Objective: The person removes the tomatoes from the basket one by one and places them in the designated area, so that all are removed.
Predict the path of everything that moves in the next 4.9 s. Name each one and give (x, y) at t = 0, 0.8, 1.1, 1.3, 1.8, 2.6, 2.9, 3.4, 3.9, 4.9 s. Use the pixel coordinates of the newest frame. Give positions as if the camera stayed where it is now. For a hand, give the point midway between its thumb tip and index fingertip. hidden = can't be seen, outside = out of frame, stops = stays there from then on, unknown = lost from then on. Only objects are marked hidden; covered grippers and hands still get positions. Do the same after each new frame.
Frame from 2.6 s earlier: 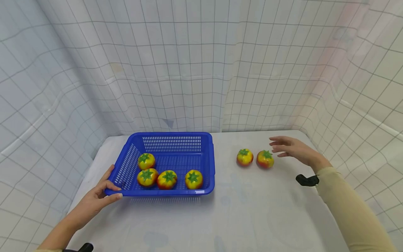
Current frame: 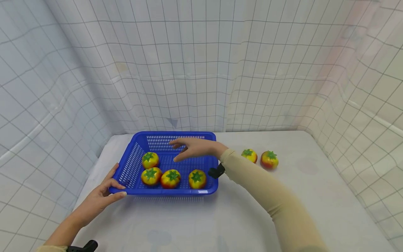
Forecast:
yellow-red tomato: (150, 160) (150, 160) (150, 160) (150, 160) (150, 160) (150, 160) (150, 160) (150, 160) (151, 158) (157, 151)
right hand: (165, 153) (153, 150) (151, 151) (150, 153) (148, 155) (143, 158) (143, 158) (142, 160) (143, 158) (150, 151)

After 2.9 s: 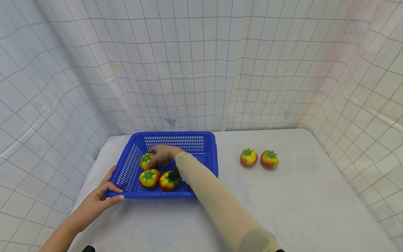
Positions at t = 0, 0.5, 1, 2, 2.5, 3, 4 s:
yellow-red tomato: (148, 162) (148, 162) (149, 160) (155, 153) (159, 154) (167, 152) (197, 148)
right hand: (141, 161) (139, 162) (141, 160) (148, 153) (152, 153) (160, 151) (192, 147)

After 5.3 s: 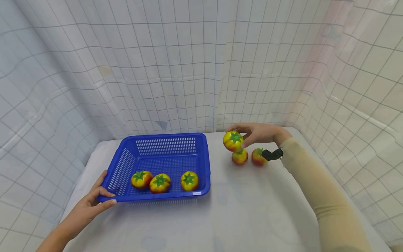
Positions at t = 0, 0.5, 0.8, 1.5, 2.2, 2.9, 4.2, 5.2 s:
yellow-red tomato: (233, 141) (254, 142) (264, 144) (278, 148) (280, 154) stops
right hand: (227, 140) (249, 141) (259, 143) (272, 147) (274, 153) (274, 153) (283, 148) (264, 137)

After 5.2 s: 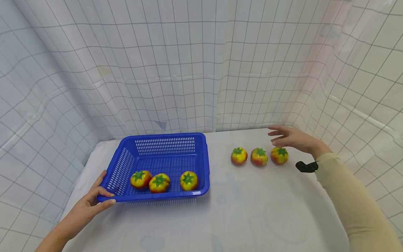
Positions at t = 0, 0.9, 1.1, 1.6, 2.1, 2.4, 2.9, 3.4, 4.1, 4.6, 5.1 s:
right hand: (263, 136) (228, 139) (219, 141) (193, 147) (170, 153) (157, 157) (141, 162) (138, 166) (137, 174) (134, 178) (134, 178)

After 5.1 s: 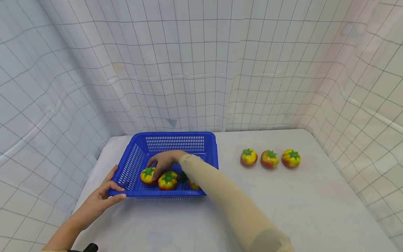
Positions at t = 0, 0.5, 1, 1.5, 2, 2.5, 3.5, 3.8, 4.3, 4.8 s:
yellow-red tomato: (149, 176) (150, 176) (150, 176) (148, 175) (151, 168) (157, 162) (173, 155) (181, 153) (198, 152) (215, 151)
right hand: (143, 173) (144, 175) (144, 175) (143, 174) (145, 168) (151, 161) (167, 155) (174, 152) (192, 151) (208, 150)

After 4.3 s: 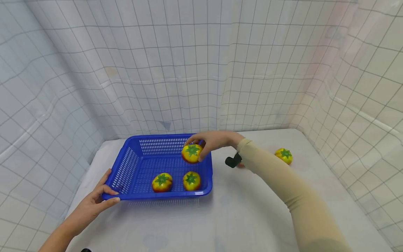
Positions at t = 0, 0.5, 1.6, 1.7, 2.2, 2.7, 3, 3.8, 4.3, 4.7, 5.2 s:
yellow-red tomato: (192, 153) (209, 152) (234, 158) (236, 161) (240, 170) (243, 177) (244, 180) stops
right hand: (186, 152) (202, 151) (229, 159) (230, 160) (235, 169) (238, 176) (239, 179) stops

